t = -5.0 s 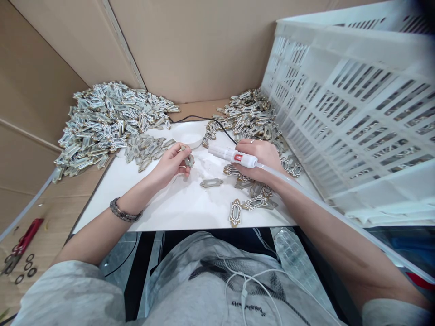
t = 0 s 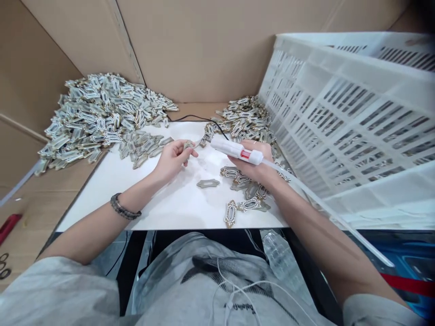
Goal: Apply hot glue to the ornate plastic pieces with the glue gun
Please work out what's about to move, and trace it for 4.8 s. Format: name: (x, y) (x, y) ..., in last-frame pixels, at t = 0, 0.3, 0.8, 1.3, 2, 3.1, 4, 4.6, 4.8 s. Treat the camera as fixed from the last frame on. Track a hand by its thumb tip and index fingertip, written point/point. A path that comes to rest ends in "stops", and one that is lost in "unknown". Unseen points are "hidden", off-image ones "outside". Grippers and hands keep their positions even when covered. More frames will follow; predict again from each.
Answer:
white hot glue gun: (238, 151) (237, 152) (238, 151) (238, 151) (237, 151) (237, 152) (237, 151) (234, 159) (231, 159)
ornate plastic piece: (188, 147) (185, 147) (191, 154) (191, 154) (190, 154) (186, 158) (191, 157) (196, 158) (196, 157)
left hand: (194, 149)/(194, 147) (188, 148)/(192, 148) (197, 154)/(198, 150) (201, 157)/(196, 151) (201, 154)/(195, 151) (194, 151)/(188, 150) (203, 157)/(198, 147) (205, 159)/(201, 156) (205, 160)/(203, 153)
right hand: (230, 155)/(242, 161) (229, 156)/(241, 162) (230, 155)/(242, 161) (229, 155)/(242, 162) (229, 156)/(243, 162) (229, 156)/(245, 162) (229, 156)/(244, 161) (227, 164)/(239, 167) (226, 165)/(236, 168)

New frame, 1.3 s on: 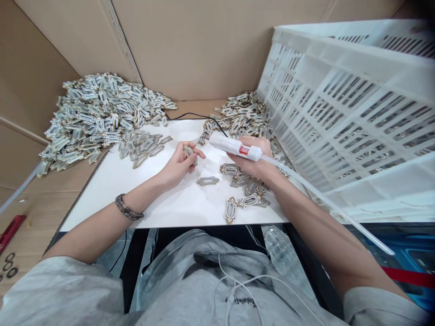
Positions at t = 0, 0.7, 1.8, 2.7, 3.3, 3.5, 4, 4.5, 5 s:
white hot glue gun: (237, 148) (236, 148) (235, 148) (236, 148) (233, 155) (230, 156) (232, 155) stops
ornate plastic piece: (190, 152) (189, 152) (185, 156) (190, 154) (194, 155) (195, 154) (197, 154) stops
left hand: (200, 154)/(194, 148) (199, 152)/(194, 149) (193, 149)/(187, 147) (201, 154)/(197, 144) (204, 156)/(200, 153) (204, 158)/(202, 151) (205, 160)/(205, 148) (206, 159)/(205, 150) (204, 155)/(204, 152)
right hand: (228, 152)/(241, 158) (228, 152)/(242, 159) (228, 153)/(244, 158) (228, 153)/(243, 157) (226, 161)/(238, 164) (225, 162)/(235, 164) (227, 161)/(235, 164) stops

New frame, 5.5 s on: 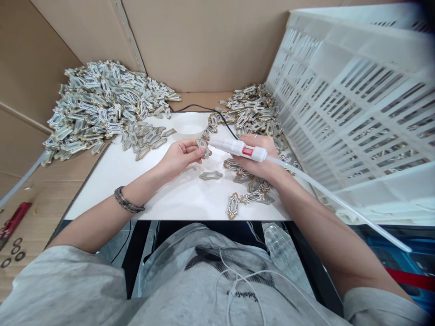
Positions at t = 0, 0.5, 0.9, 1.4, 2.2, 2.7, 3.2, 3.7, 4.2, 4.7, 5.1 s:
left hand: (210, 151)/(209, 149) (210, 154)/(209, 146) (207, 154)/(205, 146) (203, 150)/(201, 146) (204, 149)/(200, 149) (204, 141)/(196, 148) (205, 141)/(199, 147) (207, 146)/(201, 148) (208, 146)/(202, 146) (207, 144)/(202, 147) (208, 144)/(202, 150)

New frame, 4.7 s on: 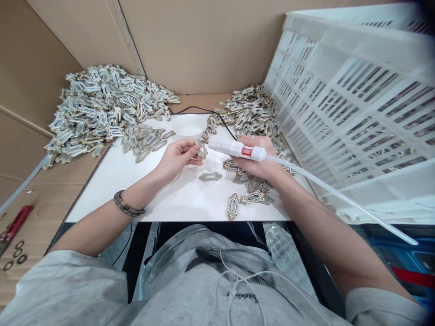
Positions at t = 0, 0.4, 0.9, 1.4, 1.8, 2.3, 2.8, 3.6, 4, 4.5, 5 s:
ornate plastic piece: (201, 149) (202, 150) (188, 144) (154, 136) hidden hidden hidden hidden hidden hidden hidden
ornate plastic piece: (210, 177) (210, 177) (210, 177) (210, 177) (210, 177) (210, 177) (211, 175) (200, 148) stops
left hand: (206, 146)/(201, 149) (206, 146)/(201, 152) (191, 145)/(187, 148) (154, 141)/(149, 144) (172, 139)/(170, 141) (193, 169)/(196, 165) (214, 180)/(211, 174) (207, 155)/(202, 153) (204, 151)/(198, 150) (206, 154)/(201, 148) (208, 155)/(202, 148)

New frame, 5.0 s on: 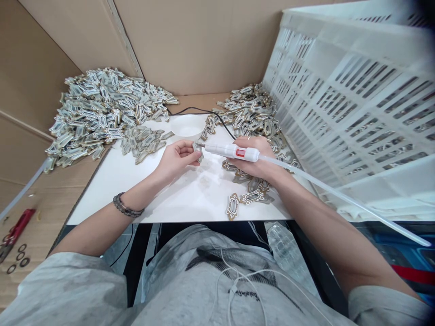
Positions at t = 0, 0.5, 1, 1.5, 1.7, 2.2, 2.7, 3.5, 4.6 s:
left hand: (206, 155)/(200, 148) (207, 155)/(201, 149) (205, 151)/(200, 148) (206, 154)/(202, 151) (207, 157)/(203, 154) (202, 153)/(198, 152) (201, 151)/(199, 151) (199, 146)/(198, 146) (203, 150)/(202, 147)

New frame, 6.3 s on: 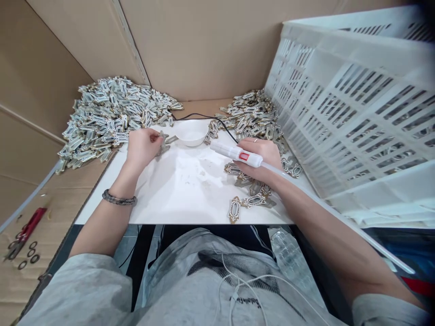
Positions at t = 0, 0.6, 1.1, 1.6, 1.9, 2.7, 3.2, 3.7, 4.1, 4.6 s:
white hot glue gun: (237, 154) (237, 151) (247, 141) (248, 136) (246, 138) (247, 140) (246, 142) stops
ornate plastic piece: (162, 138) (144, 139) hidden hidden hidden hidden hidden hidden hidden hidden
ornate plastic piece: (234, 169) (234, 169) (234, 169) (239, 165) (228, 171) (215, 183) (215, 182) (211, 181) hidden hidden
ornate plastic piece: hidden hidden hidden hidden (233, 164) hidden hidden (212, 173) (212, 173) hidden
ornate plastic piece: (235, 210) (235, 210) (235, 210) (235, 210) (235, 210) (235, 210) (235, 210) (233, 209) (224, 198) (211, 189)
left hand: (162, 140)/(164, 140) (143, 144)/(138, 141) (177, 137)/(179, 136) (236, 176)/(241, 169) (225, 172)/(228, 170) (214, 178)/(213, 180) (215, 177)/(218, 180) (234, 223)/(240, 221) (219, 198)/(215, 202) (215, 191)/(217, 185)
right hand: (237, 159)/(245, 160) (238, 155)/(245, 159) (241, 145)/(251, 151) (245, 141)/(249, 148) (244, 143)/(249, 149) (242, 145)/(250, 152) stops

